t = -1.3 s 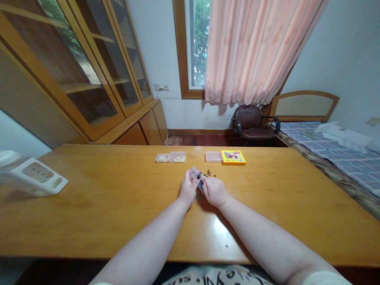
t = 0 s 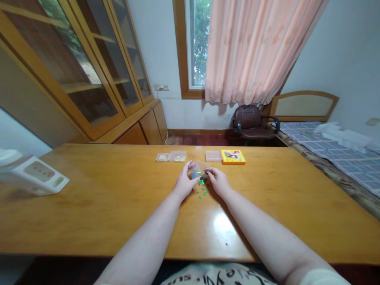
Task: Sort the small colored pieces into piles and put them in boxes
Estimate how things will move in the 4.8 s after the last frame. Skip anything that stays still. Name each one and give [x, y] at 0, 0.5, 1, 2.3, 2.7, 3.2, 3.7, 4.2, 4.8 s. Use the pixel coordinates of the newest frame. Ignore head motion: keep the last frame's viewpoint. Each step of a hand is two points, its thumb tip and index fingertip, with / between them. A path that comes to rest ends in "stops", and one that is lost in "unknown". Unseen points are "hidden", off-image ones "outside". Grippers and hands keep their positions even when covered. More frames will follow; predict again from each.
clear rectangular plastic box: [197, 172] [199, 174] [197, 173] [194, 156] stops
clear rectangular plastic box: [178, 157] [178, 157] [178, 157] [178, 157] [178, 157] [178, 157] [178, 157] [174, 158] [198, 171]
left hand: [201, 178]/[193, 162] [201, 182]/[200, 164] [200, 177]/[190, 161] [176, 164]/[180, 162] [177, 166]/[181, 163] [178, 165]/[181, 164] [175, 165]/[179, 164] [168, 167]/[173, 164] [201, 174]/[196, 163]
right hand: [208, 173]/[204, 171] [209, 172]/[205, 170] [198, 186]/[198, 169] [198, 160]/[194, 155] [199, 159]/[195, 155] [223, 155]/[228, 152] [202, 160]/[203, 153] [176, 162]/[178, 151] [202, 178]/[199, 167]

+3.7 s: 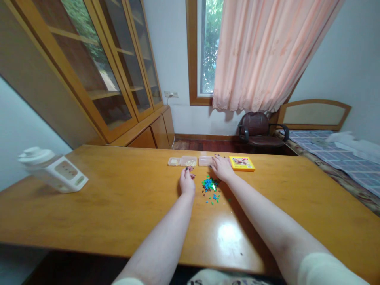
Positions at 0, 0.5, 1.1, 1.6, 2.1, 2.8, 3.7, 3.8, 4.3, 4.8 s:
clear rectangular plastic box: [189, 162] [186, 163] [211, 176] [211, 177] [211, 177] [211, 175] [210, 175] stops
left hand: [187, 170]/[191, 168] [181, 171]/[185, 169] [214, 179]/[208, 168] [214, 179]/[208, 172] [214, 179]/[207, 172] [210, 184]/[207, 168] [209, 178]/[201, 167] [210, 177]/[202, 168] [211, 178]/[201, 168] [211, 184]/[208, 169]
right hand: [213, 166]/[214, 159] [187, 166]/[189, 156] [215, 183]/[212, 172] [217, 183]/[211, 175] [218, 180]/[213, 178] [221, 177]/[217, 175] [217, 184]/[214, 173] [214, 187]/[213, 173] [214, 184]/[211, 175] [214, 185]/[210, 176]

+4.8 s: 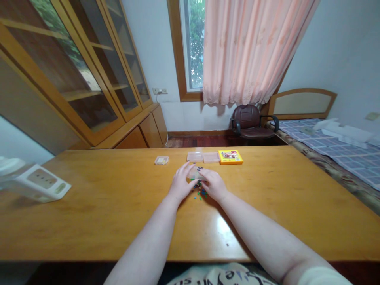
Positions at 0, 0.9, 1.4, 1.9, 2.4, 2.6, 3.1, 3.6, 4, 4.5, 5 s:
clear rectangular plastic box: [194, 173] [178, 158] stops
small clear square plastic box: [161, 160] [161, 160] [161, 160] [161, 160] [161, 160] [161, 160] [163, 160] [181, 164] [200, 169] stops
left hand: [198, 180]/[194, 166] [175, 163]/[176, 155] [175, 164]/[179, 155] [178, 166]/[180, 155] [192, 168]/[191, 158] [192, 169]/[191, 158] [169, 162]/[162, 154] unknown
right hand: [201, 181]/[196, 173] [206, 177]/[202, 170] [206, 177]/[202, 170] [209, 172]/[207, 166] [219, 167]/[222, 160] [219, 167]/[222, 160] [218, 166]/[223, 159] [212, 168]/[211, 161] [203, 180]/[200, 169] [206, 175]/[202, 170] [208, 172]/[203, 168]

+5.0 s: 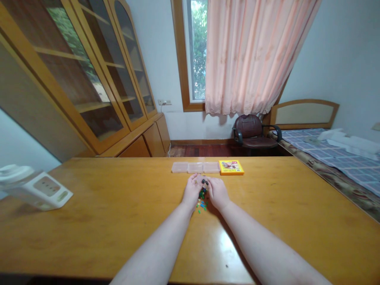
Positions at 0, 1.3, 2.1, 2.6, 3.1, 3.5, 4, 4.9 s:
small clear square plastic box: [201, 182] [200, 176] [156, 171] [165, 168] stops
pile of small colored pieces: [202, 196] [202, 196] [202, 196] [202, 196] [202, 196] [202, 196] [202, 196] [214, 197]
left hand: [203, 179]/[199, 174] [199, 180]/[192, 170] [156, 172]/[154, 164] [163, 173]/[165, 166] [172, 174]/[172, 166] [174, 175]/[172, 166] [191, 189]/[192, 175] [222, 206]/[213, 185]
right hand: [208, 183]/[203, 179] [205, 186]/[206, 173] [211, 181]/[210, 172] [218, 177]/[222, 168] [218, 178]/[223, 170] [218, 178]/[222, 170] [218, 175]/[216, 172] [223, 172]/[218, 173]

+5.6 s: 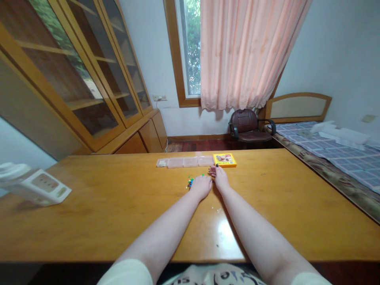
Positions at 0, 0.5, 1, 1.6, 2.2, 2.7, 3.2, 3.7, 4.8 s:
pile of small colored pieces: [198, 183] [199, 186] [204, 183] [204, 181] [195, 186] [198, 184] [204, 187] [201, 186] [199, 186]
left hand: [211, 181]/[209, 182] [200, 194]/[198, 177] [208, 185]/[208, 178] [203, 180]/[201, 181] [197, 199]/[192, 180] [196, 181]/[193, 171] [211, 196]/[205, 176] [207, 199]/[201, 177] [202, 187]/[203, 176]
right hand: [215, 166]/[212, 169] [210, 168]/[208, 170] [212, 166]/[207, 168] [212, 167]/[208, 168] [208, 168]/[205, 169] [204, 171]/[202, 167] [215, 166]/[209, 166] [206, 171]/[201, 169] [198, 173]/[197, 171]

